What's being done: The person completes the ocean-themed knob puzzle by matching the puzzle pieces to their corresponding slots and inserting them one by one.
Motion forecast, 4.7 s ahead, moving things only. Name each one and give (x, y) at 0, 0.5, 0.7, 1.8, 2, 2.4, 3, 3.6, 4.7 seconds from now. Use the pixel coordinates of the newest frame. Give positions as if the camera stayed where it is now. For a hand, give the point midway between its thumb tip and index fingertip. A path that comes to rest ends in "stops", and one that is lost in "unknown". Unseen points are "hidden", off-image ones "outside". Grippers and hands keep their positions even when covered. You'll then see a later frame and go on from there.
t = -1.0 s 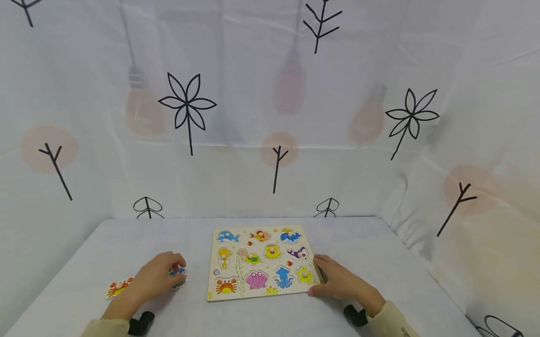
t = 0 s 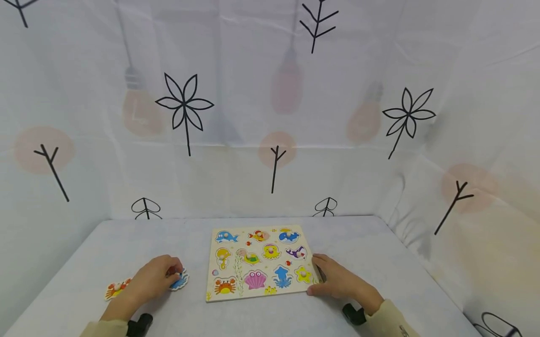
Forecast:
blue squid puzzle piece: (177, 279) (198, 279) (211, 278) (277, 279) (281, 279) stops
left hand: (187, 278) (209, 277) (222, 276) (286, 277) (289, 277) (293, 278) (293, 278) (283, 277) (222, 282)

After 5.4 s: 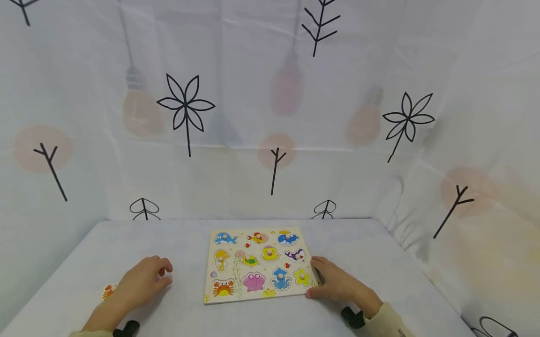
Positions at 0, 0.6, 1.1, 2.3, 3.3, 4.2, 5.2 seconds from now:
pink shell puzzle piece: (147, 280) (149, 279) (149, 280) (150, 279) (192, 276) (245, 280) (255, 281)
left hand: (177, 281) (157, 281) (156, 282) (155, 280) (200, 278) (252, 280) (263, 282)

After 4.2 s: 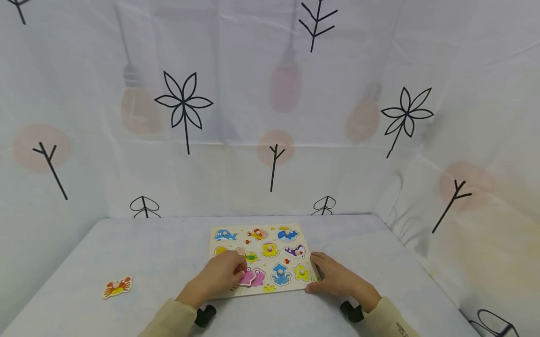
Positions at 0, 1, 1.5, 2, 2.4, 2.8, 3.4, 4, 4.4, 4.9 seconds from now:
left hand: (252, 276) (263, 278) (262, 279) (262, 277) (240, 285) (203, 289) (154, 291) (132, 291) (131, 290) (126, 287)

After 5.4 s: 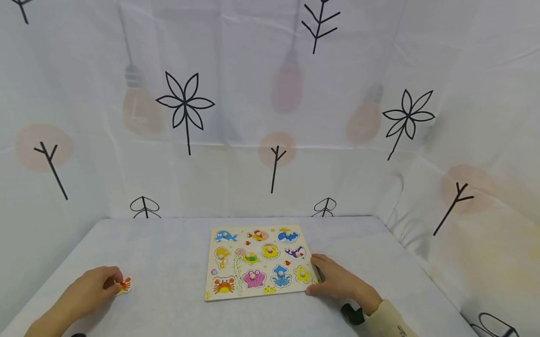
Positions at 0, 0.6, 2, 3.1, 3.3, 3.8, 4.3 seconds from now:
orange crab puzzle piece: (121, 286) (144, 281) (222, 282) (226, 284) (226, 283) (225, 284) hidden
left hand: (127, 287) (150, 283) (230, 283) (234, 288) stops

